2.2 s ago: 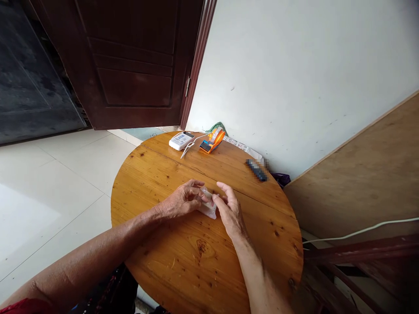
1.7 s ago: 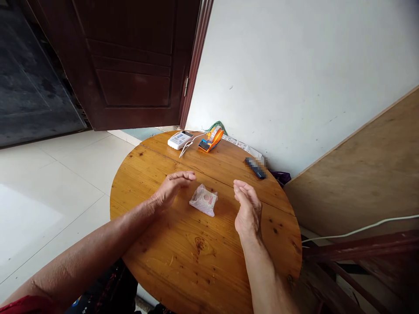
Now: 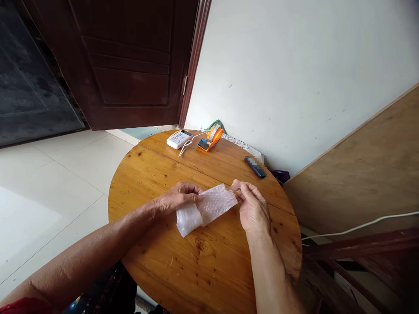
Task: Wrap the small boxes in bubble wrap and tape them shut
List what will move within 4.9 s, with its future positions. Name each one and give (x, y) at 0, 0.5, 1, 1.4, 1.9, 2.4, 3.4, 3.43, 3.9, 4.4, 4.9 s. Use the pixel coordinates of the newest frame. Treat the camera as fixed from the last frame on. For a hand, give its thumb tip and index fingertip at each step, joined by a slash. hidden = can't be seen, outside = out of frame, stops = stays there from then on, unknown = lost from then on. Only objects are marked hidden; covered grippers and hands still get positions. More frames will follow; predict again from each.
pinkish bubble wrap sheet: (205, 208) (201, 196) (203, 198) (206, 202) (211, 202) (203, 198) (202, 195) (203, 195) (206, 197) (205, 193) (199, 200)
small cream box with red logo: (190, 218) (191, 213) (197, 212) (198, 216) (202, 216) (197, 217) (217, 205) (228, 202) (258, 211) stops
left hand: (205, 198)/(203, 199) (201, 185)/(195, 188) (203, 189)/(200, 181) (199, 183)/(196, 177) (206, 214)/(207, 191) (186, 178)/(183, 175) (181, 184)/(186, 175) (181, 184)/(186, 175) (182, 183)/(188, 174) (187, 176)/(187, 165) (180, 203)/(195, 189)
right hand: (242, 182)/(241, 183) (214, 190)/(217, 181) (210, 194)/(221, 177) (229, 188)/(226, 185) (233, 186)/(231, 184) (238, 184)/(240, 181) (222, 207)/(221, 191) (231, 203)/(231, 187) (245, 203)/(244, 192) (199, 208)/(204, 190) (210, 204)/(209, 193)

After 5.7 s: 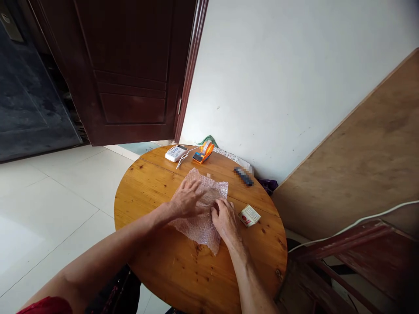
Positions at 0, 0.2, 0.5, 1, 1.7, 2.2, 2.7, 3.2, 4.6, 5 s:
pinkish bubble wrap sheet: (200, 210) (199, 209) (197, 207) (198, 209) (199, 209) (198, 207) (199, 205) (199, 205) (204, 197) (202, 204)
small cream box with red logo: (249, 215) (249, 215) (249, 215) (248, 216) (204, 205) (201, 204) (199, 202) (196, 202) (207, 211) (207, 211)
left hand: (204, 214)/(205, 195) (202, 209)/(201, 188) (211, 237)/(211, 210) (209, 247)/(209, 218) (188, 234)/(190, 216) (188, 236)/(190, 217) (190, 236)/(191, 216) (189, 236)/(190, 218) (198, 197)/(196, 198) (197, 205)/(194, 204)
right hand: (216, 207)/(212, 202) (214, 207)/(213, 204) (219, 207)/(212, 203) (241, 211)/(254, 199) (205, 209)/(204, 192) (207, 200)/(207, 196) (206, 211)/(207, 197) (204, 211)/(205, 196) (218, 205)/(224, 214) (217, 213)/(224, 224)

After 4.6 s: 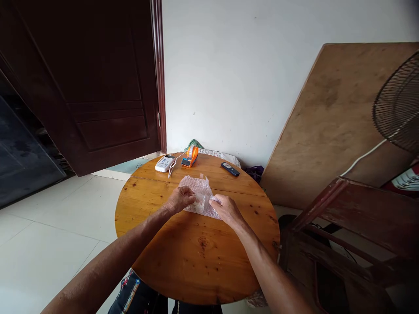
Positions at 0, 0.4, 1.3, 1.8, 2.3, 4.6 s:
pinkish bubble wrap sheet: (198, 197) (198, 204) (195, 201) (191, 201) (193, 200) (204, 206)
left hand: (193, 199)/(192, 200) (194, 206)/(190, 206) (192, 205)/(189, 204) (175, 208)/(173, 202) (180, 210)/(171, 212) (199, 212)/(200, 209)
right hand: (211, 200)/(218, 207) (212, 208)/(220, 216) (201, 217)/(194, 209) (196, 215)/(193, 213) (195, 214)/(194, 214) unknown

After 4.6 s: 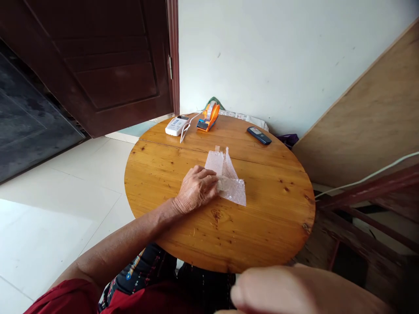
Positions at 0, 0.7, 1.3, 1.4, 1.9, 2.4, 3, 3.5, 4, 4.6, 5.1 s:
pinkish bubble wrap sheet: (223, 179) (222, 180) (225, 177) (225, 178) (226, 177) (225, 177) (221, 174) (215, 172) stops
left hand: (217, 185)/(218, 182) (216, 184)/(218, 183) (216, 186)/(219, 183) (217, 186)/(219, 183) (218, 186)/(221, 181) (220, 190)/(221, 186) (220, 189)/(221, 184) (220, 190)/(222, 175) (218, 186)/(217, 174) (216, 190)/(223, 178) (218, 190)/(224, 186)

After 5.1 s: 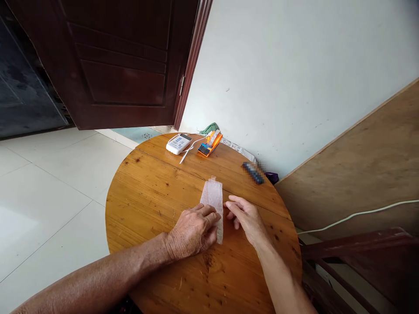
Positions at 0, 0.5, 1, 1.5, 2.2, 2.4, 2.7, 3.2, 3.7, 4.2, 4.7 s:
pinkish bubble wrap sheet: (213, 207) (218, 203) (217, 221) (215, 236) (212, 223) stops
left hand: (213, 227)/(219, 223) (212, 227)/(218, 218) (215, 226)/(212, 199) (206, 238)/(221, 222) (213, 227)/(209, 197) (213, 222)/(210, 195) (214, 218)/(210, 193) (214, 224)/(210, 192) (212, 221)/(212, 191) (213, 214)/(213, 194) (210, 229)/(212, 213)
right hand: (227, 200)/(227, 194) (221, 197)/(219, 194) (224, 224)/(221, 224) (221, 241)/(215, 231) (215, 213)/(216, 220) (218, 213)/(215, 218) (215, 223)/(210, 213) (219, 213)/(217, 221) (218, 205)/(217, 209) (219, 211)/(213, 212) (220, 209)/(214, 210)

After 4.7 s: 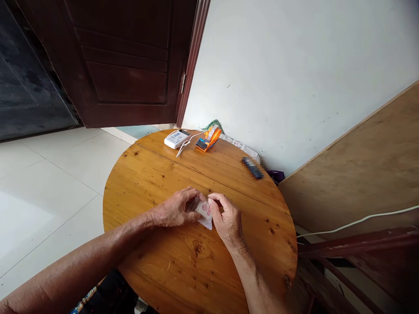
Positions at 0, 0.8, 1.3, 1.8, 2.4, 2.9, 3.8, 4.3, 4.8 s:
small cream box with red logo: (204, 211) (203, 212) (203, 212) (203, 212) (203, 212) (203, 211) (203, 209) (205, 214) (190, 230)
left hand: (200, 217)/(204, 203) (200, 215)/(203, 204) (201, 217)/(204, 210) (202, 217)/(205, 209) (200, 217)/(204, 210) (200, 219)/(204, 211) (191, 210)/(201, 188) (198, 214)/(206, 193) (204, 211)/(203, 208)
right hand: (211, 199)/(206, 200) (210, 213)/(202, 208) (211, 217)/(202, 213) (215, 213)/(208, 211) (211, 213)/(205, 215) (214, 214)/(208, 216) (207, 215)/(203, 202) (222, 197)/(218, 201) (241, 187)/(236, 189)

